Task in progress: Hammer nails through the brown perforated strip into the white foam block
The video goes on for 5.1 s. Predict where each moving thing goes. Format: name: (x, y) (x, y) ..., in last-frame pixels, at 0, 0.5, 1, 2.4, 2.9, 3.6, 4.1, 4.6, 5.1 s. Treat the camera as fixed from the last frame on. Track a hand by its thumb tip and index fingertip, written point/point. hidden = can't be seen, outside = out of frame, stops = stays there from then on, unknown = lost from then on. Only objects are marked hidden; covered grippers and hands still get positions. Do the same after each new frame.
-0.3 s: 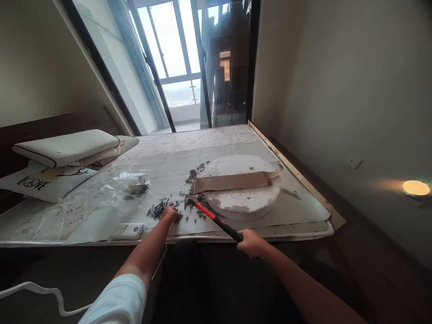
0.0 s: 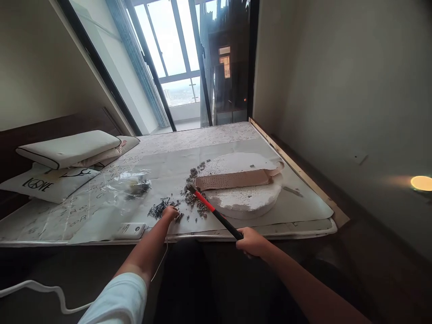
red and black claw hammer: (218, 215) (227, 197) (249, 187) (243, 189) (244, 185) (241, 189) (243, 183) (245, 182) (242, 191)
dark metal nail: hidden (182, 193) (222, 175) (227, 175) stops
right hand: (240, 248)/(235, 244) (240, 231)/(242, 230) (255, 214)/(257, 215) (252, 213)/(253, 214) (249, 211)/(251, 212) (249, 214)/(252, 215) stops

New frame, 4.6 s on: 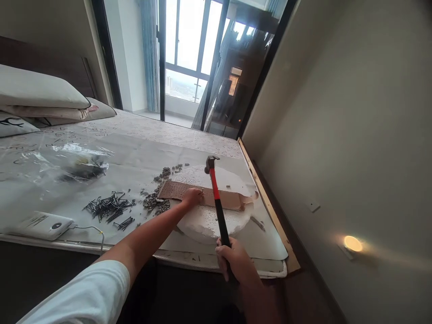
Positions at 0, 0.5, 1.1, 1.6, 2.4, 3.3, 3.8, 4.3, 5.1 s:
red and black claw hammer: (219, 208) (213, 216) (218, 210) (214, 215) (217, 214) (212, 218) (217, 209) (210, 221) (212, 221)
right hand: (215, 250)/(217, 249) (215, 253)/(217, 253) (216, 254)/(217, 254) (215, 254)/(216, 254) (216, 253)/(217, 253) (213, 257)/(214, 255) (214, 256)/(214, 254) (212, 260)/(213, 258) (211, 257)/(213, 258)

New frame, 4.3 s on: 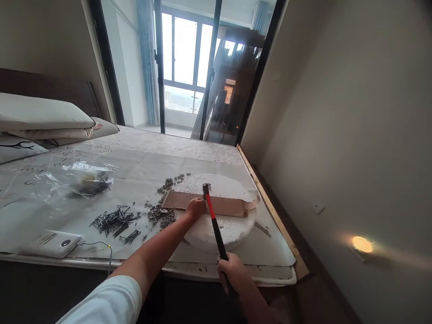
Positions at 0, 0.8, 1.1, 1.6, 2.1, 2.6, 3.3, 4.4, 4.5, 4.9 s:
red and black claw hammer: (216, 227) (218, 226) (215, 229) (223, 225) (232, 220) (235, 218) (232, 217) (233, 228) (232, 229) (231, 231)
left hand: (206, 202)/(205, 207) (200, 200)/(202, 200) (190, 192)/(193, 193) (167, 205)/(166, 205) (169, 202)/(169, 202) (172, 193)/(173, 192) (180, 193)/(183, 189) (152, 219)/(148, 220) (144, 227)/(142, 228) (124, 236)/(124, 237)
right hand: (219, 265)/(221, 264) (218, 263)/(221, 263) (216, 265)/(220, 267) (219, 261)/(222, 260) (229, 256)/(230, 255) (231, 251)/(232, 252) (228, 250)/(230, 252) (230, 258)/(231, 258) (229, 259)/(231, 259) (228, 260)/(226, 248)

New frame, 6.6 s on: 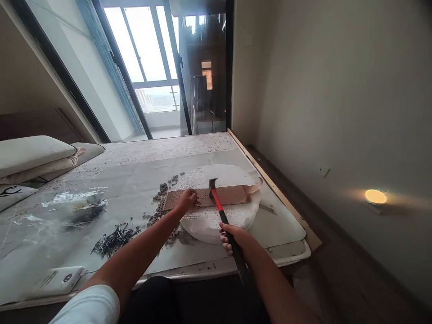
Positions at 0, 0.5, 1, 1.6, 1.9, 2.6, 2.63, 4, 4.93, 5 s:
red and black claw hammer: (224, 219) (221, 219) (222, 213) (220, 211) (219, 208) (220, 211) (220, 211) (215, 213) stops
dark metal nail: (196, 194) (200, 190) (207, 190) (206, 192) (205, 192) (206, 192) (206, 193) (207, 196) stops
left hand: (197, 193)/(196, 194) (201, 190)/(200, 194) (207, 190)/(205, 196) (208, 192)/(207, 201) (207, 192)/(207, 200) stops
right hand: (217, 222)/(220, 230) (213, 228)/(218, 227) (214, 225)/(218, 221) (214, 223)/(218, 218) (214, 220)/(217, 215) (216, 224)/(218, 220) (216, 224)/(218, 220) (210, 227)/(214, 223) stops

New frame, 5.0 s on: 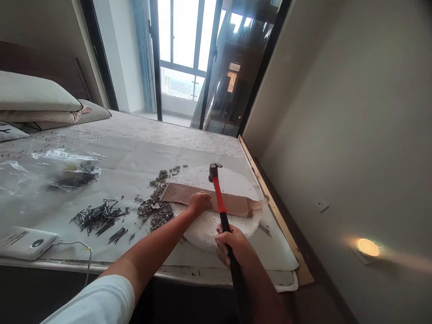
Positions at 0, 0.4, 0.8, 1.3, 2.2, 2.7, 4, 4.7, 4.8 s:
red and black claw hammer: (225, 222) (227, 220) (222, 224) (227, 219) (224, 227) (223, 225) (224, 241) (228, 238) (228, 238)
left hand: (209, 196)/(209, 204) (209, 196)/(209, 203) (208, 196)/(208, 203) (208, 196)/(207, 203) (201, 192)/(202, 192) (201, 189)/(201, 190) (118, 240)/(116, 241) (123, 231)/(121, 233) (123, 234)/(120, 236)
right hand: (216, 237)/(220, 233) (218, 236)/(221, 231) (217, 235)/(221, 232) (217, 236)/(220, 232) (218, 238)/(222, 236) (216, 238)/(219, 235) (215, 251)/(217, 243) (216, 236)/(220, 240) (216, 235)/(220, 239)

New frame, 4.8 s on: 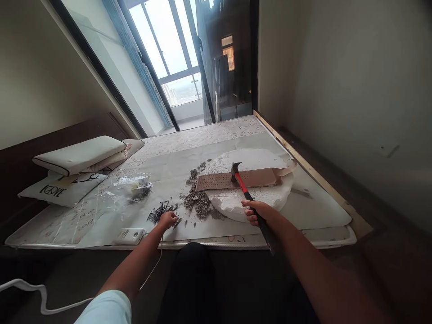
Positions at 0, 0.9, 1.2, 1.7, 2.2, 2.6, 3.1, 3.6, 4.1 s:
red and black claw hammer: (251, 202) (253, 190) (258, 187) (255, 185) (253, 187) (248, 186) (246, 189) (246, 187) (244, 197)
dark metal nail: (177, 216) (222, 174) (232, 171) (233, 172) (233, 174) (234, 174) (233, 177) stops
left hand: (178, 219)/(176, 220) (225, 175)/(221, 180) (236, 171)/(232, 177) (236, 172)/(233, 177) (236, 173)/(233, 179) (235, 174)/(234, 179) (235, 175)/(234, 179) stops
right hand: (240, 202)/(245, 204) (244, 196)/(248, 195) (249, 194)/(254, 194) (249, 193)/(252, 191) (246, 196)/(249, 194) (240, 193)/(245, 192) (240, 197)/(245, 195) (239, 199)/(242, 197) (241, 205)/(245, 203)

